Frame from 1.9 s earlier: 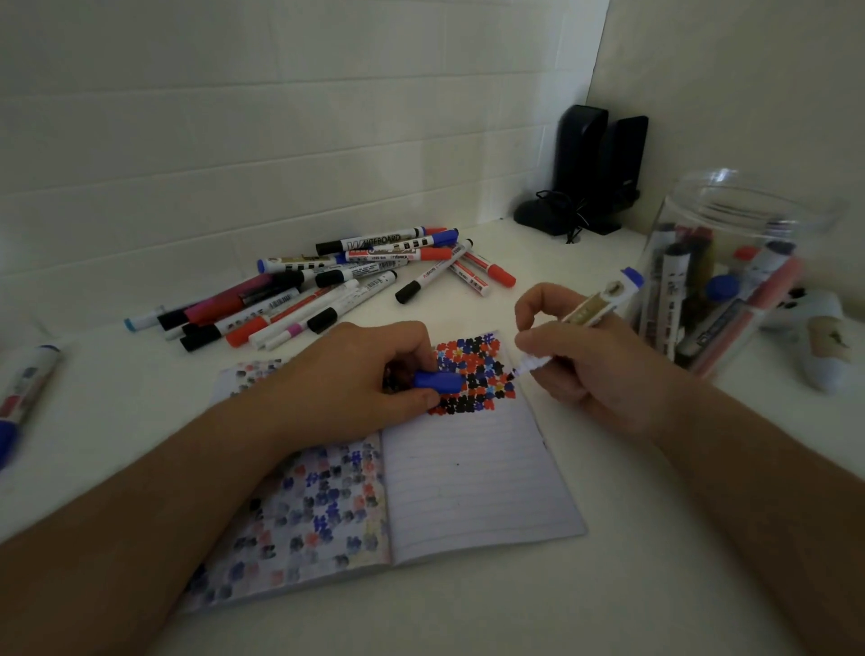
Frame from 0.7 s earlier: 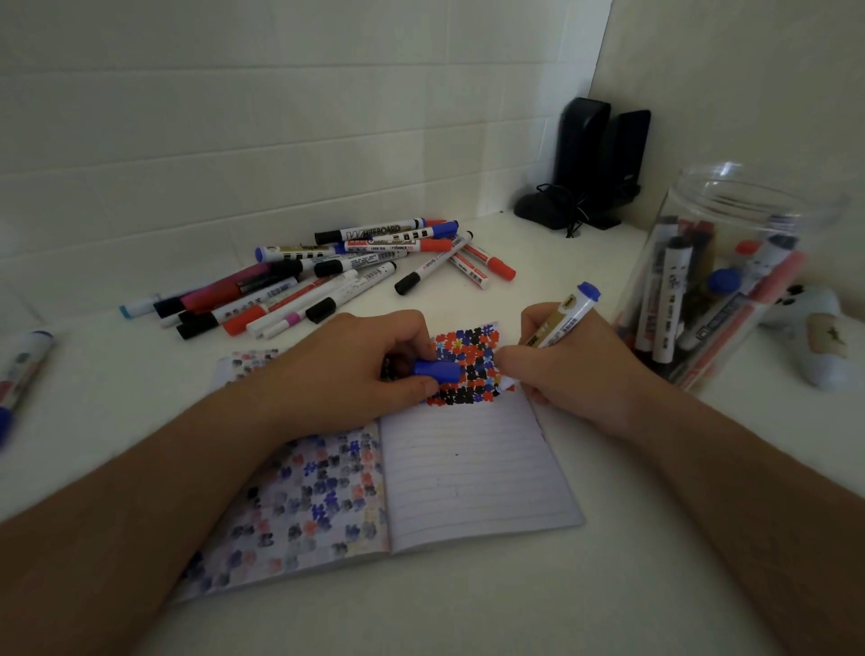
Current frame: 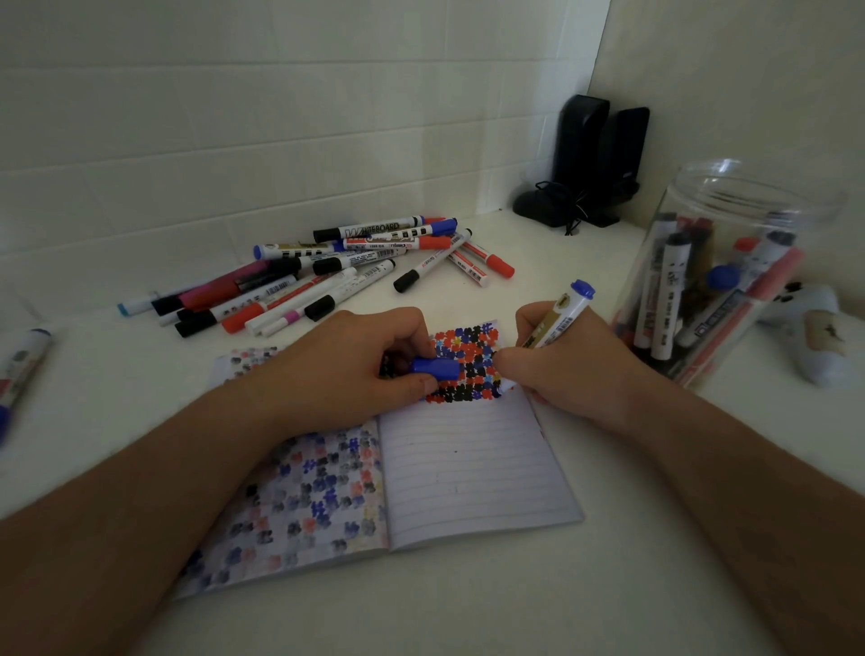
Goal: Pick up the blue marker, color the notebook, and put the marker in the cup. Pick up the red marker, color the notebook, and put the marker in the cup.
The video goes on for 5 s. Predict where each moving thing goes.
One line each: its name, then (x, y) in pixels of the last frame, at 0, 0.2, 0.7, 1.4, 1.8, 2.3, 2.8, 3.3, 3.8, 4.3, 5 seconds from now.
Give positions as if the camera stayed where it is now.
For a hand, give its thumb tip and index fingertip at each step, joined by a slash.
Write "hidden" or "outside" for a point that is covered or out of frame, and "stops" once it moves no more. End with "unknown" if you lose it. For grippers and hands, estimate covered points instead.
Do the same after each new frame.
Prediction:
blue-capped white marker: (551, 329) (559, 321) (579, 297) (533, 303) (507, 310) (475, 333) (466, 287) outside (754, 187) hidden hidden
left hand: (436, 382)/(437, 354) (436, 381)/(437, 353) (430, 337)/(438, 341) (425, 316)/(433, 333) (428, 314)/(438, 321) (404, 297)/(421, 321) (396, 266)/(416, 268) (441, 368)/(468, 338) (439, 366)/(461, 330) (440, 363)/(462, 331) (434, 352)/(451, 336)
right hand: (495, 355)/(532, 357) (502, 345)/(535, 348) (504, 309)/(537, 318) (497, 306)/(484, 298) (501, 295)/(484, 295) (460, 338)/(454, 315) (490, 282)/(482, 272) outside (767, 135)/(773, 133) (714, 181)/(720, 258) (466, 283)/(463, 267)

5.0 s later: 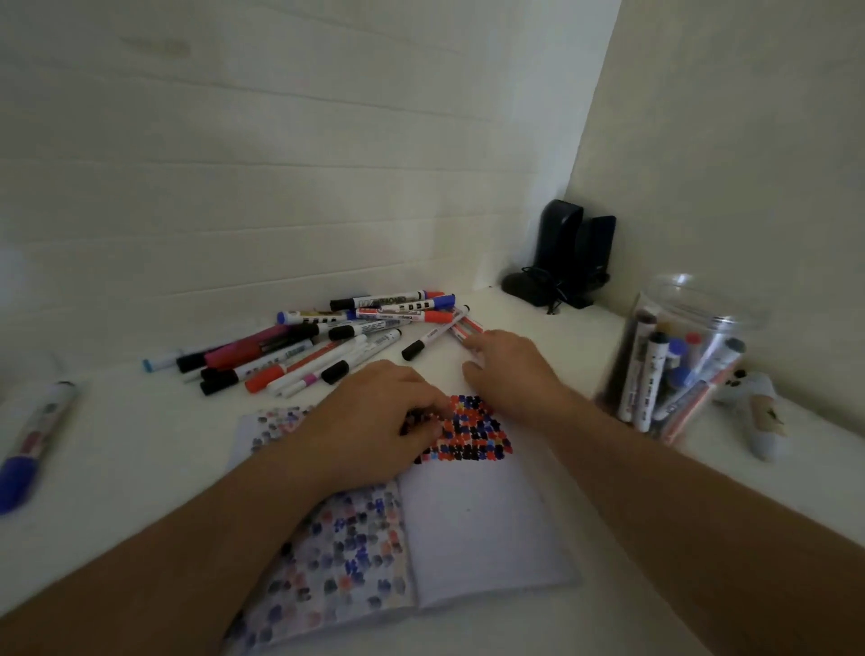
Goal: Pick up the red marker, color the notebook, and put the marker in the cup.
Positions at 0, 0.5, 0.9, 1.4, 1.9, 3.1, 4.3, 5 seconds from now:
red-capped white marker: (464, 338) (493, 374) (475, 396) (468, 404) (461, 410) (570, 401) (561, 403) (559, 406)
left hand: (444, 420)/(458, 405) (442, 406)/(455, 393) (445, 387)/(451, 376) (453, 398)/(444, 398) (447, 415)/(440, 422) (448, 445)/(463, 423) stops
right hand: (466, 355)/(462, 340) (502, 371)/(513, 370) (502, 387)/(485, 379) (451, 413)/(446, 404) (448, 428)/(451, 427) (521, 414)/(545, 419) (519, 416)/(546, 421) (515, 419)/(542, 423)

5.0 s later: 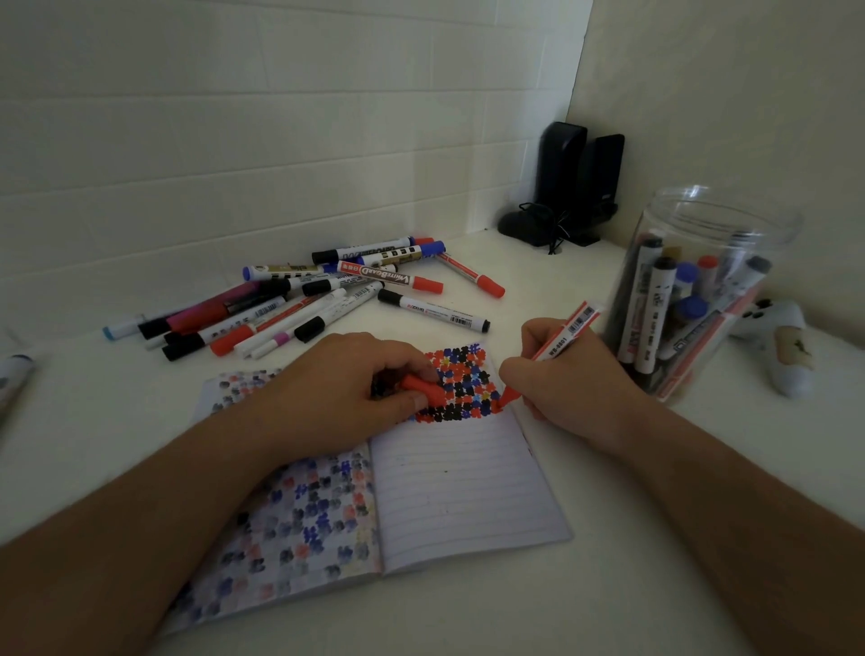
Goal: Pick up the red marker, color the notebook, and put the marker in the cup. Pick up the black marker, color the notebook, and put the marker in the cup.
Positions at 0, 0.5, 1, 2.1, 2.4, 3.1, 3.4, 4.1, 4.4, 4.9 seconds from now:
red-capped white marker: (551, 350) (558, 329) (508, 346) (475, 329) (519, 317) (732, 226) hidden hidden hidden hidden
black-capped white marker: (434, 311) (434, 311) (434, 311) (434, 311) (434, 311) (434, 311) (434, 311) (434, 311) (432, 296) (421, 332)
left hand: (430, 397)/(445, 373) (432, 364)/(435, 349) (441, 370)/(449, 349) (428, 369)/(428, 350) (481, 396)/(484, 361) (446, 372)/(456, 342) (447, 371)/(456, 348) (418, 348)/(426, 325) (348, 302)/(381, 222) (407, 334)/(420, 318)
right hand: (505, 368)/(534, 370) (499, 330)/(517, 339) (481, 325)/(468, 345) (496, 309)/(498, 305) (519, 273)/(560, 207) (729, 183)/(767, 170) (703, 201)/(718, 280) (434, 309)/(438, 286) (456, 313)/(433, 265) (416, 334)/(395, 319)

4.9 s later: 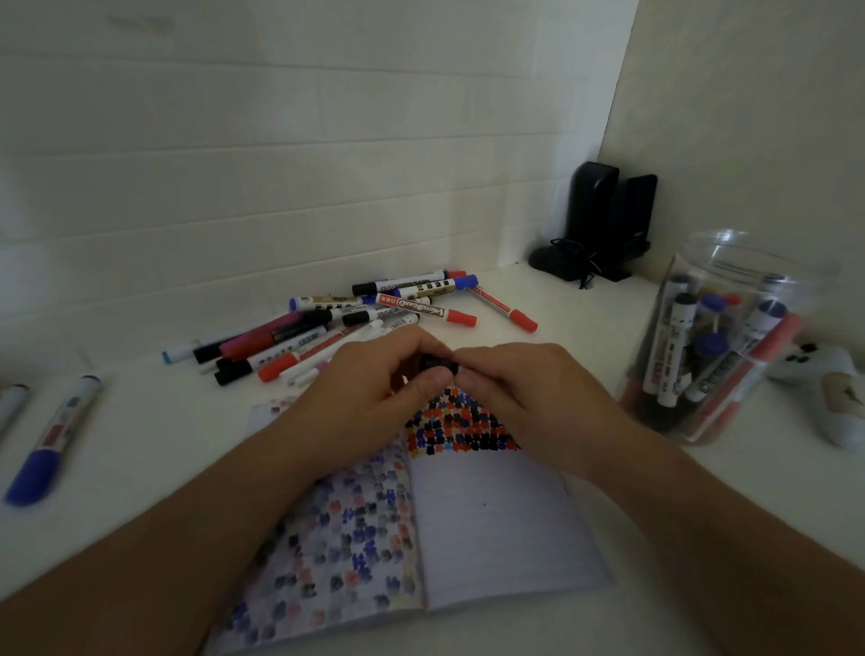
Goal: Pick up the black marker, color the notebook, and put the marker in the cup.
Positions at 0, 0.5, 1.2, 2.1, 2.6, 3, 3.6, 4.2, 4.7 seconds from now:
black-capped white marker: (462, 369) (460, 393) (558, 347) (487, 412) (486, 414) (486, 417) (489, 415) (508, 396) (523, 353)
left hand: (448, 370)/(461, 355) (444, 396)/(439, 386) (410, 371)/(442, 392) (425, 441)/(451, 407) (426, 442)/(452, 406) (425, 440)/(451, 404) (424, 443)/(451, 406) (425, 419)/(451, 396) (408, 339)/(419, 359)
right hand: (456, 371)/(435, 355) (451, 397)/(458, 400) (567, 351)/(531, 301) (440, 425)/(464, 438) (442, 432)/(464, 440) (441, 434)/(465, 442) (444, 432)/(465, 441) (450, 402)/(474, 415) (524, 340)/(491, 342)

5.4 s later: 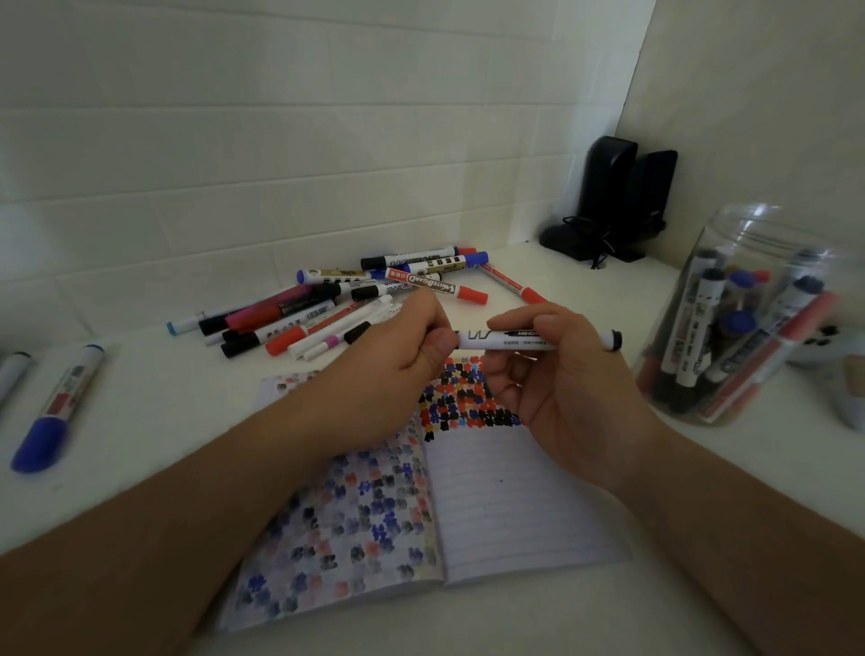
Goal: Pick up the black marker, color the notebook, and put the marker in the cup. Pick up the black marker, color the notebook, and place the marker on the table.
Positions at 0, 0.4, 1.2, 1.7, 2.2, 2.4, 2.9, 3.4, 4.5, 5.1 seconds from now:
black-capped white marker: (524, 339) (555, 310) (853, 186) hidden hidden hidden hidden hidden hidden hidden
black-capped white marker with barcode: (380, 318) (380, 318) (380, 318) (380, 318) (380, 318) (383, 314) (388, 310) (476, 333) (553, 325) (522, 372)
left hand: (450, 327)/(445, 350) (502, 356)/(491, 376) (488, 376)/(514, 343) (484, 375)/(508, 361) (377, 313)/(375, 303) (372, 326)/(350, 322) (366, 310)/(348, 319) (445, 341)/(465, 318) (424, 359)/(432, 351) (446, 413)/(451, 403)
right hand: (524, 319)/(490, 331) (551, 258)/(555, 293) (855, 142)/outside (754, 194)/(780, 243) (861, 93)/(847, 205) (591, 239)/(600, 310) (484, 318)/(487, 355) (460, 344)/(447, 326) (563, 306)/(536, 323) (457, 390)/(482, 398)

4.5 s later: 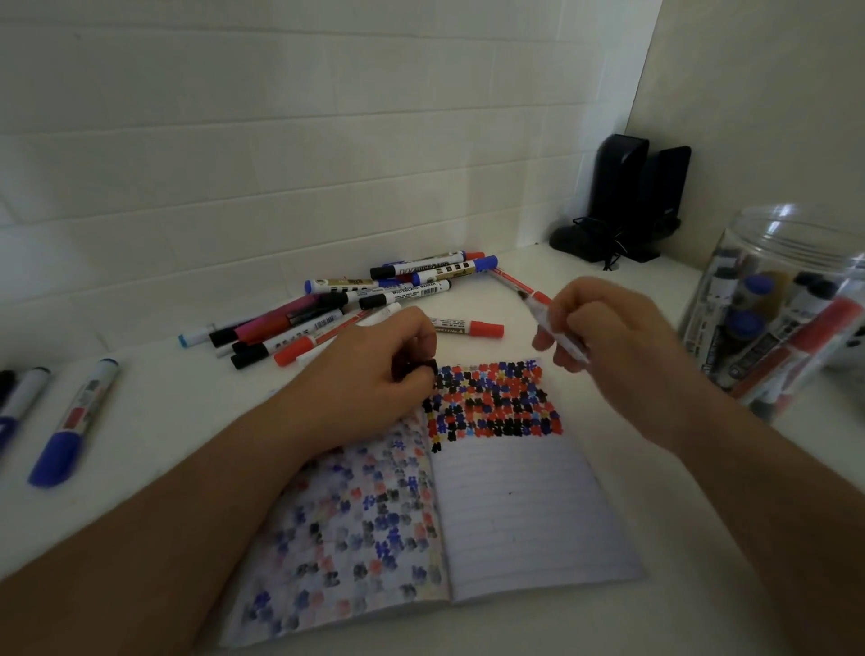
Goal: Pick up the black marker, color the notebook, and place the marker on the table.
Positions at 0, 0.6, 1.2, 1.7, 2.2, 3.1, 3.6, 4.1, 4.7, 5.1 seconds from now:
black-capped white marker with barcode: (560, 334) (522, 386) (510, 393) (512, 393) (512, 393) (552, 359) (526, 340) (499, 343) (473, 321) (101, 406)
left hand: (430, 369)/(437, 361) (453, 424)/(457, 414) (452, 426)/(459, 416) (453, 426)/(458, 417) (451, 424)/(459, 417) (420, 347)/(441, 302) (444, 358)/(442, 344) (443, 335)/(448, 340) (422, 355)/(428, 343) (126, 413)/(141, 387)
right hand: (571, 312)/(543, 331) (463, 401)/(488, 409) (469, 407)/(497, 417) (470, 412)/(497, 420) (470, 406)/(497, 415) (481, 358)/(506, 362) (544, 319)/(495, 327) (507, 321)/(502, 338) (448, 362)/(443, 298) (424, 412)/(401, 328)

